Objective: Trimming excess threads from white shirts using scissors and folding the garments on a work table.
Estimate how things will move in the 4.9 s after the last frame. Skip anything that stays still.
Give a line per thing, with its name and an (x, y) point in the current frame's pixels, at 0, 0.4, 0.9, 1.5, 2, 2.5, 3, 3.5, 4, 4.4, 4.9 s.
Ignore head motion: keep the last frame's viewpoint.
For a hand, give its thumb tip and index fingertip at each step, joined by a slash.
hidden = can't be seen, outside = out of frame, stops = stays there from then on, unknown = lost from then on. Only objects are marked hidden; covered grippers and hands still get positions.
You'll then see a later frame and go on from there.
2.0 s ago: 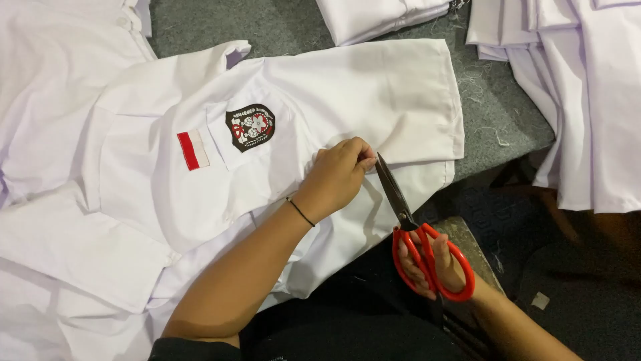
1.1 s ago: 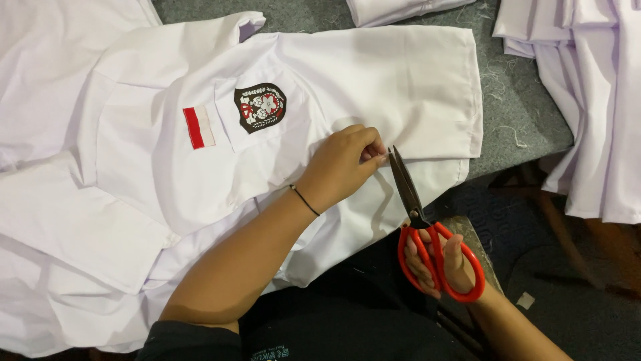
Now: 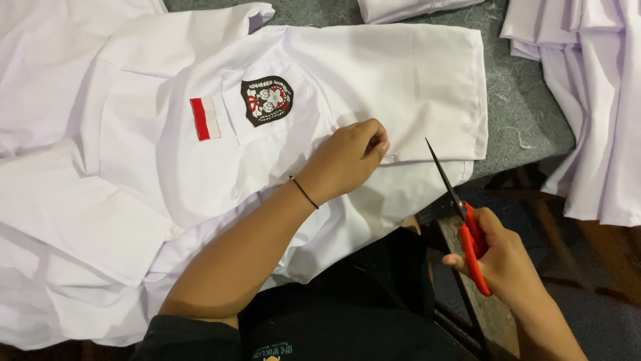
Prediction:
red-handled scissors: (466, 218) (470, 215) (461, 208) (456, 212) (452, 212) (448, 214) (451, 214) (475, 207) (531, 193) (525, 197) (467, 194)
white shirt with crest and flag patch: (260, 160) (259, 162) (258, 162) (257, 165) (258, 165) (258, 165) (259, 164) (260, 163) (259, 164) (261, 165) (257, 174)
left hand: (382, 147)/(380, 153) (388, 156)/(383, 160) (382, 151)/(379, 153) (371, 146)/(376, 147) (375, 147)/(375, 148) (374, 148)/(377, 148) (369, 150)/(377, 148) (379, 162)/(381, 154) (383, 156)/(382, 153) (391, 164)/(386, 160) (230, 106)/(228, 77)
right hand: (441, 260)/(469, 236) (445, 260)/(489, 242) (439, 265)/(481, 204) (433, 262)/(484, 222) (429, 252)/(485, 237) (427, 254)/(472, 226) (434, 245)/(470, 223) (452, 241)/(495, 225) (588, 216)/(503, 222) (580, 240)/(490, 231) (513, 225)/(437, 222)

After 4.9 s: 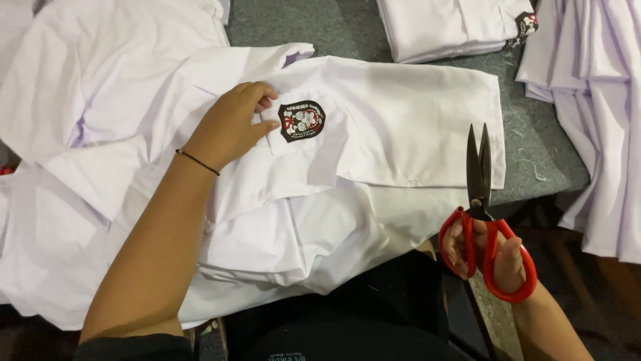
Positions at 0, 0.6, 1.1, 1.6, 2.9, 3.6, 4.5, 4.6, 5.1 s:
red-handled scissors: (480, 214) (451, 163) (389, 32) (374, 46) stops
white shirt with crest and flag patch: (290, 186) (295, 184) (286, 178) (284, 171) (280, 166) (287, 173) stops
left hand: (274, 126)/(275, 102) (250, 105)/(264, 80) (253, 98)/(253, 94) (254, 95)/(258, 93) (283, 100)/(278, 115) (254, 94)/(257, 87) (258, 106)/(259, 97) (258, 106)/(260, 99) (250, 84)/(249, 84)
right hand: (520, 241)/(451, 239) (491, 187)/(421, 195) (372, 48)/(363, 56) (366, 59)/(353, 66) stops

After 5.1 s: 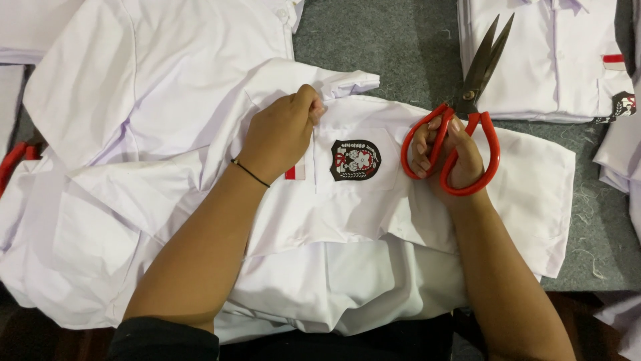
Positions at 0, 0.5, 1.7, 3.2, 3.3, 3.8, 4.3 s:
red-handled scissors: (465, 105) (463, 106) (465, 106) (459, 110) (459, 109) (460, 109) (467, 122)
left hand: (313, 116)/(314, 116) (333, 144)/(331, 143) (323, 119)/(321, 126) (329, 141)/(332, 144) (325, 142)/(330, 146) (331, 135)/(328, 139) (316, 134)/(330, 137)
right hand: (454, 123)/(431, 125) (454, 121)/(428, 125) (451, 125)/(429, 128) (442, 127)/(425, 128) (443, 126)/(426, 129) (444, 127)/(427, 128) (447, 165)/(455, 137)

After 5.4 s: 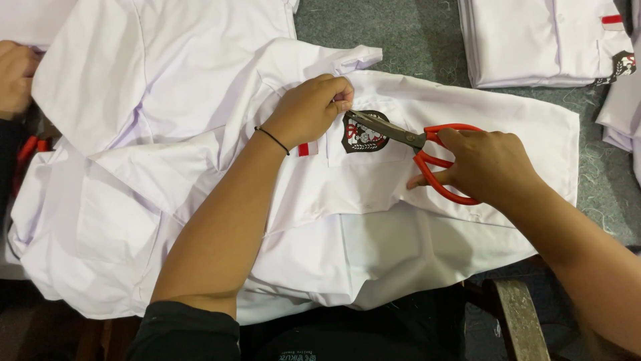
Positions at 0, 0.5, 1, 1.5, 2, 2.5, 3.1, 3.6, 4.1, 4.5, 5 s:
red-handled scissors: (420, 141) (417, 143) (419, 142) (422, 137) (422, 136) (423, 133) (427, 131) (425, 129) (426, 129) (465, 106) (477, 76)
left hand: (343, 102)/(346, 108) (342, 103)/(345, 108) (342, 102)/(345, 107) (342, 103)/(344, 108) (341, 103)/(343, 109) (341, 104)/(342, 110) (341, 103)/(340, 110) (341, 102)/(341, 110) (338, 100)/(340, 107) (334, 72)/(332, 86) (311, 41)/(311, 45)
right hand: (412, 191)/(441, 141) (408, 184)/(436, 146) (410, 188)/(443, 141) (416, 187)/(442, 135) (417, 184)/(441, 135) (420, 181)/(443, 131) (422, 177)/(444, 126) (421, 176)/(446, 129) (422, 173)/(444, 122) (445, 159)/(496, 112) (457, 104)/(497, 91)

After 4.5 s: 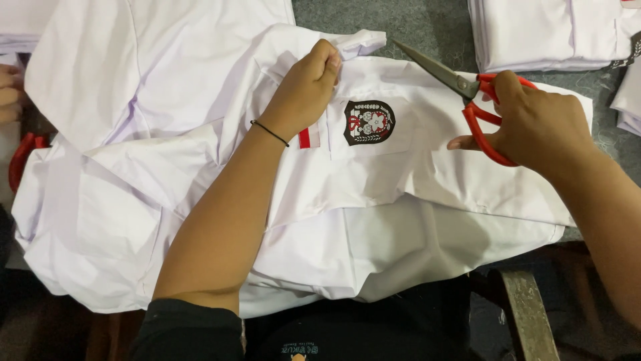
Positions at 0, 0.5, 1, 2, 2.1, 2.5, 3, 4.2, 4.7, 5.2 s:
red-handled scissors: (473, 91) (487, 59) (427, 6) outside stops
white shirt with crest and flag patch: (348, 188) (348, 188) (348, 188) (349, 178) (349, 177) (349, 176) (350, 174) stops
left hand: (335, 58)/(333, 73) (310, 25)/(310, 29) (271, 39)/(258, 18) (278, 34)/(259, 42) (298, 26)/(259, 30) (293, 48)/outside (305, 63)/outside (311, 88)/outside (336, 45)/outside (325, 76)/outside
right hand: (452, 147)/(506, 97) (464, 89)/(506, 74) (431, 31)/(451, 22) (373, 29)/(370, 21) (377, 44)/(374, 10) (429, 10)/(444, 7) outside outside (366, 32)/(362, 7) (455, 24)/(372, 72)

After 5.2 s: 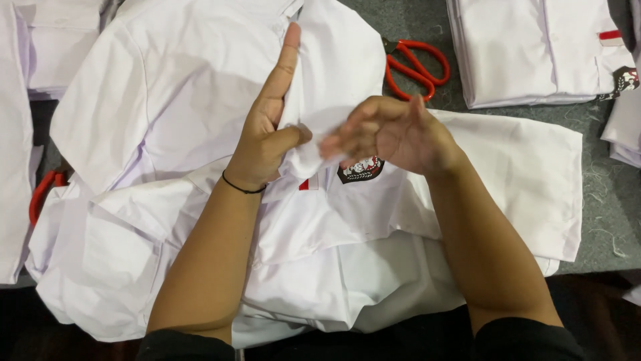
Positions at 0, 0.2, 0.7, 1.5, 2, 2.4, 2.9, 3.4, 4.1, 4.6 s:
left hand: (309, 133)/(294, 30) (312, 140)/(304, 44) (313, 147)/(316, 50) (307, 140)/(308, 48) (328, 111)/(283, 52) (327, 102)/(338, 109) (327, 101)/(338, 110) (324, 102)/(336, 104) (332, 107)/(346, 114) (332, 108)/(345, 119)
right hand: (418, 95)/(350, 131) (510, 36)/(481, 23) (520, 36)/(472, 29) (403, 84)/(412, 77) (378, 104)/(386, 100) (412, 74)/(408, 70) (403, 125)/(384, 116) (473, 60)/(448, 47) (443, 63)/(405, 58) (466, 50)/(440, 48)

